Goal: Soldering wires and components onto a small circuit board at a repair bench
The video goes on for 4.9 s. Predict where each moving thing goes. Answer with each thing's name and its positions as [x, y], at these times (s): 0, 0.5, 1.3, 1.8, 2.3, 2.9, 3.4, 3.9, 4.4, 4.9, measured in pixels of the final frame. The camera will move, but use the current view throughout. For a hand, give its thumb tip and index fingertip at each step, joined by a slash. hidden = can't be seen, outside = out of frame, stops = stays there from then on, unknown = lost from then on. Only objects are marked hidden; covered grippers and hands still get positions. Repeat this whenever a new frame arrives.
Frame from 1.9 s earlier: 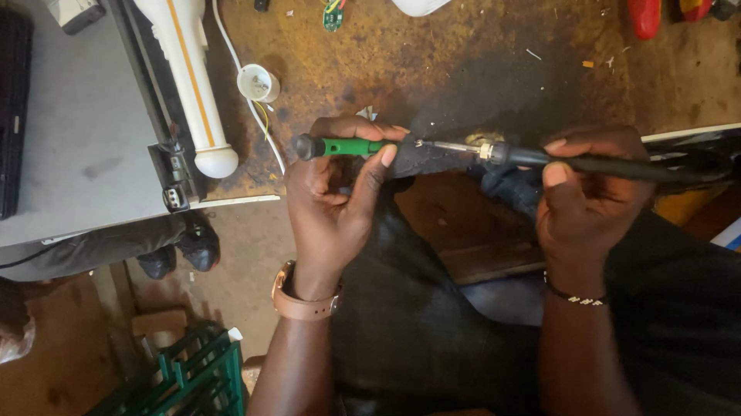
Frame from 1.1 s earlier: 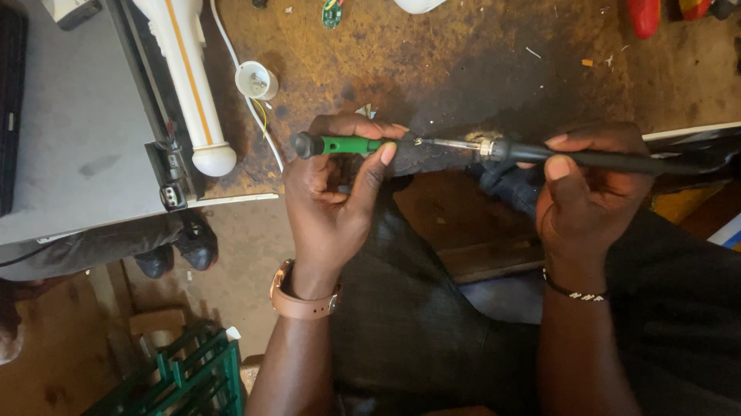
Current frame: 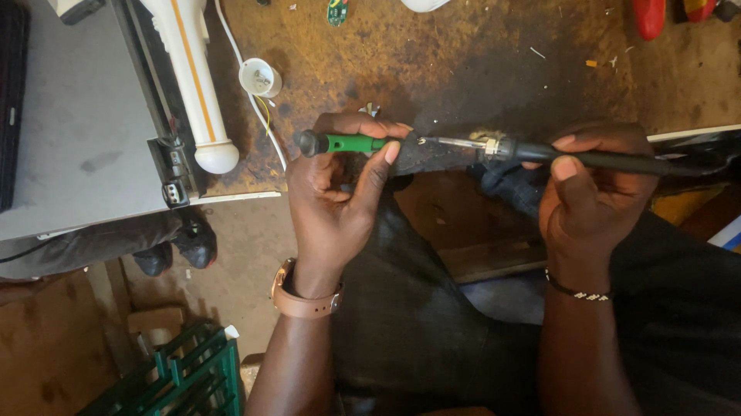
left hand: [391, 146]/[385, 139] [390, 145]/[386, 140] [391, 146]/[385, 139] [390, 149]/[385, 136] [391, 146]/[385, 139] [392, 145]/[386, 138] [392, 145]/[381, 137] [388, 145]/[377, 136] [394, 150]/[381, 139] [384, 144]/[370, 133]

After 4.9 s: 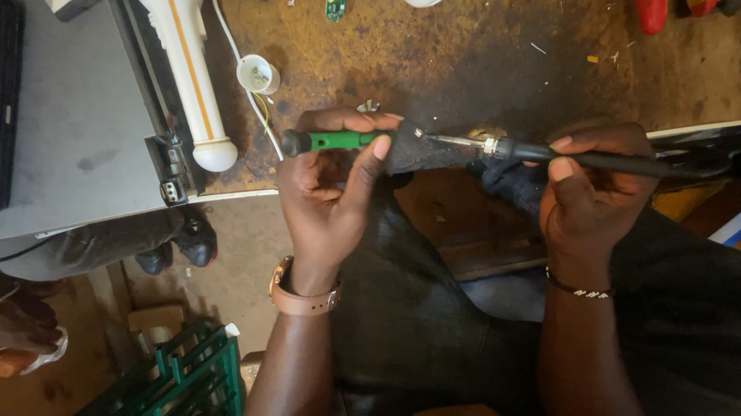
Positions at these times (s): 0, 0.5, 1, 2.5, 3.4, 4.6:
black-handled soldering iron: [549, 154] [554, 148] [595, 141] [544, 152] [545, 152] [583, 137]
right hand: [559, 156]/[565, 150] [563, 156]/[585, 146] [611, 155]/[620, 140] [557, 154]/[566, 145] [559, 156]/[572, 146] [603, 142]/[614, 134]

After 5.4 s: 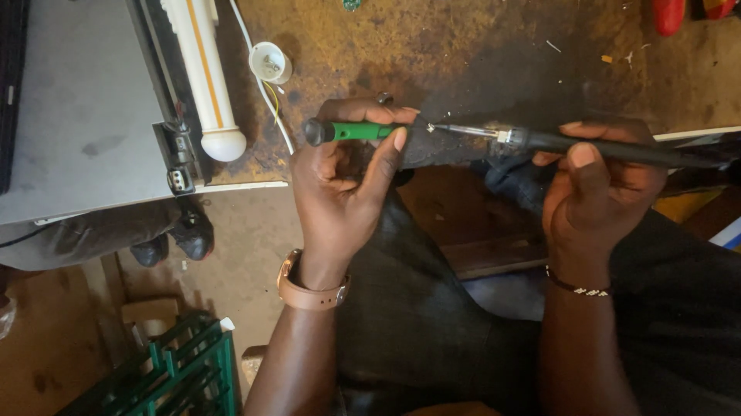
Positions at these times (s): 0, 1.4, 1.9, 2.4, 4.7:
green-handled screwdriver: [360, 132] [360, 132] [360, 131] [358, 123] [310, 52]
black-handled soldering iron: [563, 144] [558, 152] [569, 149] [617, 134] hidden
left hand: [400, 132]/[393, 123] [397, 131]/[393, 121] [400, 132]/[392, 120] [399, 123]/[387, 110] [397, 177]/[413, 133]
right hand: [580, 143]/[573, 136] [568, 157]/[569, 151] [575, 160]/[585, 146] [635, 143]/[635, 131] outside

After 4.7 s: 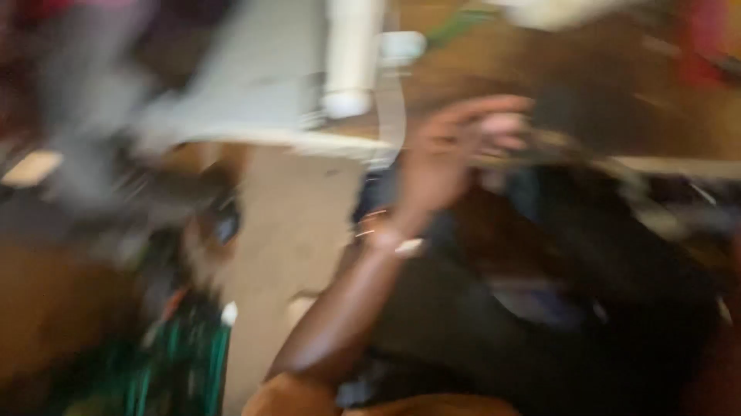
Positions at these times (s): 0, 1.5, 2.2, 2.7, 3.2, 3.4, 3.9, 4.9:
black-handled soldering iron: hidden outside outside outside outside [678, 142] [689, 142] [688, 213]
tiny metal connector: hidden [638, 253] hidden hidden hidden [501, 115] [518, 115] [534, 134]
left hand: [509, 125]/[520, 103] [724, 272]/[708, 241] [710, 241]/[726, 224] [527, 118]/[520, 111] [525, 104]/[520, 104] [520, 105]/[524, 100] [536, 102]/[534, 104] [551, 120]/[554, 111]

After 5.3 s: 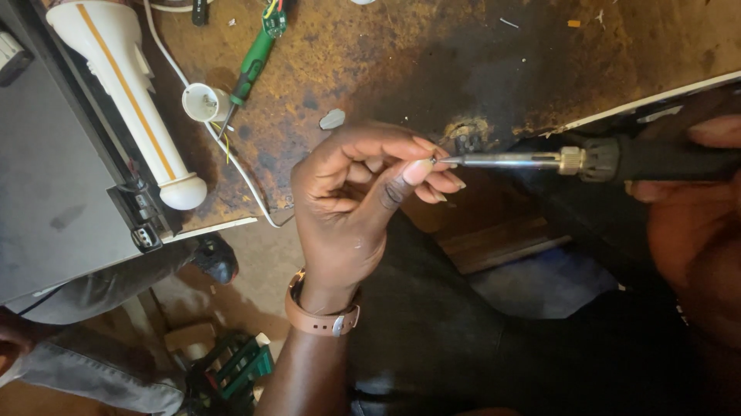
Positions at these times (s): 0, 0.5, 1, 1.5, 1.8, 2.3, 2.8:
black-handled soldering iron: [671, 159] [674, 160] [675, 160] [678, 166] [678, 170] [683, 174] [686, 171]
right hand: [660, 181]/[700, 136] [684, 155]/[661, 151] [659, 197]/[691, 136] [699, 163]/[655, 170] [718, 198]/[654, 185] [707, 163]/[717, 194] [685, 170]/[731, 184]

